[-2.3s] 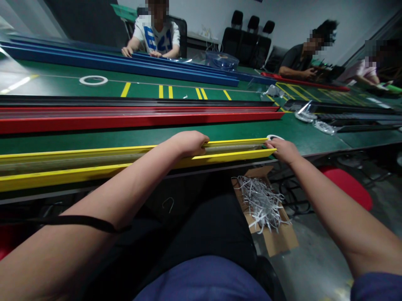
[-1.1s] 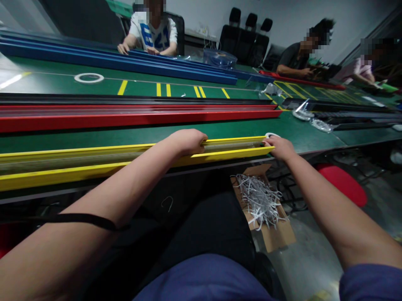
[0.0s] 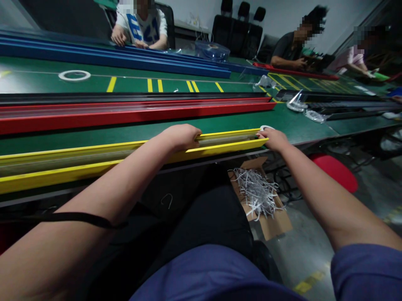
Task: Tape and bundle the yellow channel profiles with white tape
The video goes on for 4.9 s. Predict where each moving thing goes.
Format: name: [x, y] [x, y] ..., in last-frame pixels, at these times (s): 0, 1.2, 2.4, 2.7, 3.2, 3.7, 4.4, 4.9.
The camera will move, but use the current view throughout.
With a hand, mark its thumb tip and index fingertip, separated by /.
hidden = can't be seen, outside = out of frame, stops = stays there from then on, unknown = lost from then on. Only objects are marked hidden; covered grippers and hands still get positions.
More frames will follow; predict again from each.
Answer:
yellow channel profile: [107, 159] [106, 159] [107, 158] [107, 158] [109, 158] [109, 158] [106, 158] [98, 161]
left hand: [198, 143]/[196, 141] [198, 144]/[197, 142] [198, 144]/[197, 141] [198, 144]/[197, 142] [198, 144]/[197, 141] [198, 144]/[197, 141] [193, 143]/[192, 143] [131, 147]/[122, 145]
right hand: [257, 135]/[256, 136] [258, 136]/[257, 133] [257, 135]/[258, 132] [258, 135]/[258, 133] [257, 135]/[258, 134] [258, 134]/[259, 133] [260, 132]/[258, 124] [217, 135]/[213, 129]

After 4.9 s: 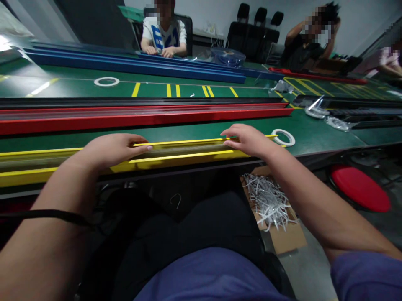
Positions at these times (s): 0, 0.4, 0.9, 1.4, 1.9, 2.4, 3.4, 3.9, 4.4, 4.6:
right hand: [231, 139]/[227, 134] [185, 150]/[188, 147] [184, 149]/[184, 144] [206, 147]/[200, 140] [222, 146]/[214, 138] [238, 145]/[236, 139] [263, 142]/[269, 138] stops

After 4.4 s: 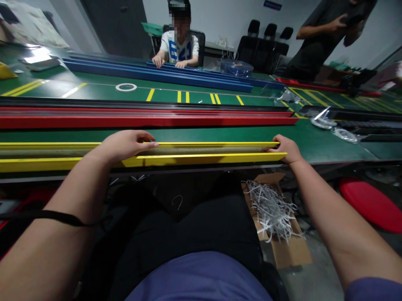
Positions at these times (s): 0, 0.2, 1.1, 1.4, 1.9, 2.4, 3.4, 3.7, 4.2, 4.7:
right hand: [266, 148]/[273, 144] [266, 147]/[273, 144] [266, 148]/[271, 145] [266, 149]/[270, 145] [266, 148]/[270, 145] [265, 148]/[269, 147] [267, 150]/[268, 144] [265, 150]/[269, 146] [252, 150]/[255, 145] [238, 150]/[243, 145]

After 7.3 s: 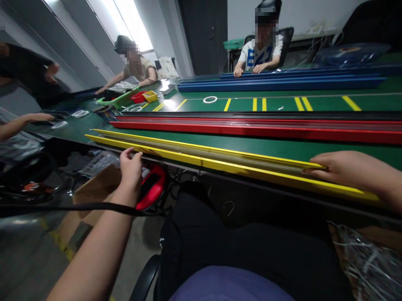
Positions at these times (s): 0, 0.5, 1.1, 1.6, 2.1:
yellow channel profile: hidden [193, 160] [200, 190] [161, 189] [81, 162]

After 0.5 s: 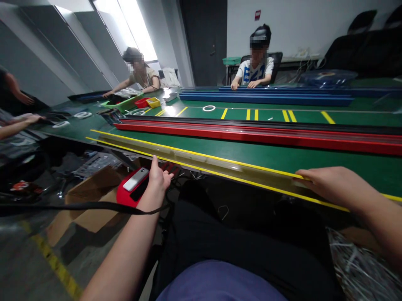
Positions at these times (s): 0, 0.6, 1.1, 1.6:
yellow channel profile: [192, 161] [198, 184] [165, 180] [99, 153]
left hand: [156, 156]/[163, 156] [136, 159]/[153, 153] [77, 148]/[118, 141] [40, 139]/[79, 134]

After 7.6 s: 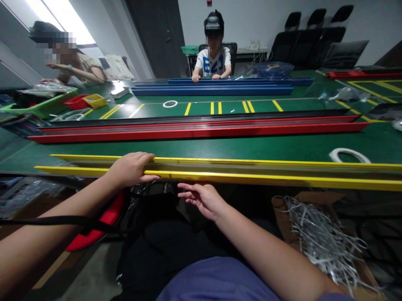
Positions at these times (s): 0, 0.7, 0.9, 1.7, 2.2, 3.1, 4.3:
left hand: [158, 176]/[155, 159] [168, 177]/[165, 159] [193, 171]/[190, 159] [210, 162]/[201, 166] [211, 161]/[201, 166] [213, 161]/[202, 167] [213, 156]/[204, 162]
right hand: [187, 187]/[180, 187] [197, 170]/[183, 182] [197, 170]/[183, 181] [193, 185]/[185, 190] [195, 190]/[184, 191] [188, 183]/[187, 192] [324, 146]/[321, 151]

